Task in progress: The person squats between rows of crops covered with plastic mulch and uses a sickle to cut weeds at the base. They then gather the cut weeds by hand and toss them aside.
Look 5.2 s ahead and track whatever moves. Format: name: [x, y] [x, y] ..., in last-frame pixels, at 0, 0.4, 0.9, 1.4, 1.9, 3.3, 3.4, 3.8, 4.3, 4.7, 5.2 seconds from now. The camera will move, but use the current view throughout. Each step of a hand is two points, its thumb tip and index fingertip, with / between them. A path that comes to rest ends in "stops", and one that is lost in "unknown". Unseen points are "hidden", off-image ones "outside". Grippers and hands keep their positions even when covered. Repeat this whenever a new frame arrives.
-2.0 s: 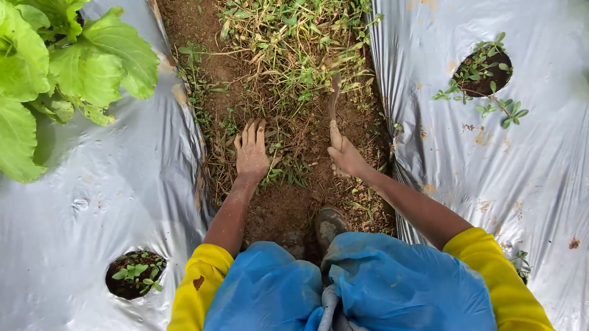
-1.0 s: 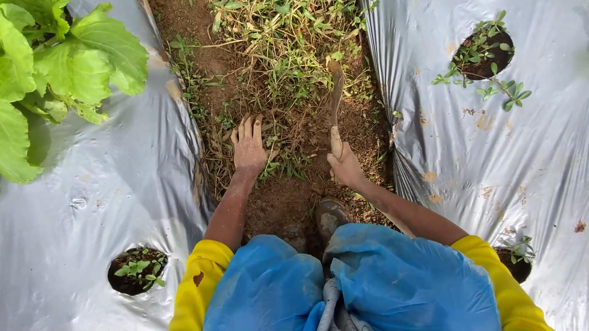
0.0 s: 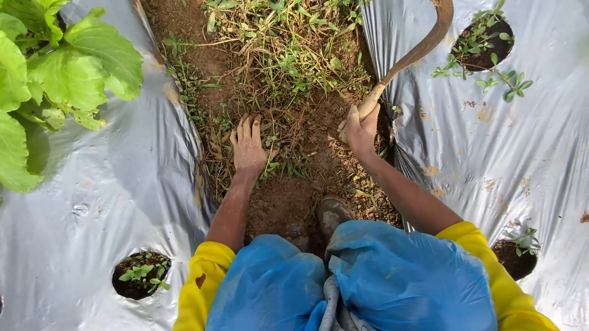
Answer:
curved sickle with wooden handle: [403, 63] [332, 110] [323, 118] [344, 109] [405, 72] [336, 67] [305, 106] [358, 36] [308, 109] [330, 86] [306, 107]
bunch of grassy weeds: [285, 66] [285, 66] [285, 66] [285, 66] [284, 75] [275, 117] [273, 118] [272, 121] [278, 115] [277, 110] [275, 118]
left hand: [267, 146]/[260, 116] [262, 146]/[261, 112] [255, 143]/[254, 120] [309, 94]/[323, 48] [298, 105]/[299, 87] [270, 129]/[272, 121] [271, 134]/[273, 123] [269, 136]/[272, 130] [269, 127]/[277, 98] [276, 126]/[265, 87] [279, 133]/[266, 91]
right hand: [352, 108]/[360, 106] [324, 159]/[328, 158] [320, 166]/[324, 161] [338, 160]/[346, 153] [364, 119]/[368, 119] [321, 116]/[326, 112] [312, 149]/[313, 148] [345, 92]/[349, 83] [329, 166]/[331, 139] [332, 156]/[341, 134] [321, 167]/[325, 158]

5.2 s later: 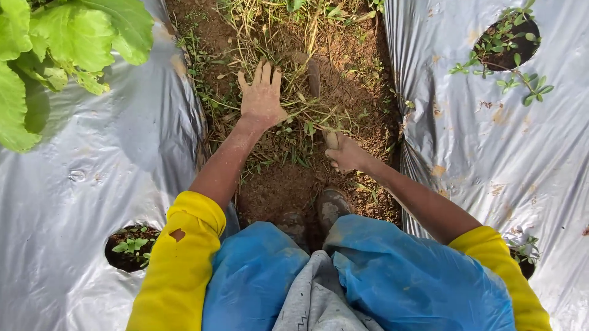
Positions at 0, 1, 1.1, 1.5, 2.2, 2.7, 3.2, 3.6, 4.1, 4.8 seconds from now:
curved sickle with wooden handle: [316, 92] [318, 97] [320, 91] [343, 4] [315, 92] [362, 19] [324, 87] [317, 127] [375, 53] [376, 74]
bunch of grassy weeds: [283, 99] [287, 98] [285, 102] [283, 103] [283, 101] [280, 104] [282, 112] [278, 117] [277, 123] [281, 135]
left hand: [286, 115]/[277, 70] [282, 110]/[280, 70] [280, 113]/[277, 75] [282, 120]/[276, 84] [282, 114]/[263, 70] [285, 117]/[263, 78] [286, 132]/[270, 93] [279, 134]/[271, 101] [282, 141]/[274, 111] [286, 160]/[288, 144]
right hand: [325, 154]/[330, 146] [334, 156]/[340, 136] [338, 149]/[343, 128] [327, 67]/[345, 41] [341, 150]/[346, 123] [341, 78]/[349, 63] [345, 141]/[350, 123] [338, 171]/[334, 159] [345, 122]/[363, 101] [361, 138]/[371, 125]

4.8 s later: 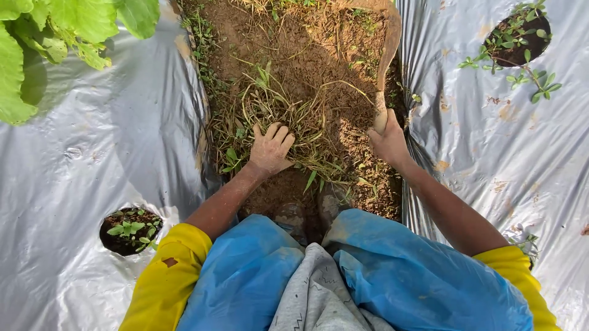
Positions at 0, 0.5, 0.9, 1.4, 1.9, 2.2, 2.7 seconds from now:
curved sickle with wooden handle: [384, 69] [344, 129] [351, 99] [336, 123] [327, 155] [319, 171] [329, 124]
bunch of grassy weeds: [285, 127] [273, 133] [279, 132] [276, 137] [282, 144] [278, 151] [279, 103]
left hand: [288, 153]/[291, 137] [284, 162]/[282, 143] [285, 161]/[267, 112] [281, 153]/[247, 115] [278, 157]/[247, 125] [245, 144]/[238, 122] [255, 126]/[227, 68]
right hand: [365, 133]/[376, 121] [367, 177]/[368, 162] [365, 145]/[370, 125] [361, 156]/[368, 151] [347, 176]/[344, 171] [334, 190]/[334, 185] [336, 157]/[338, 148]

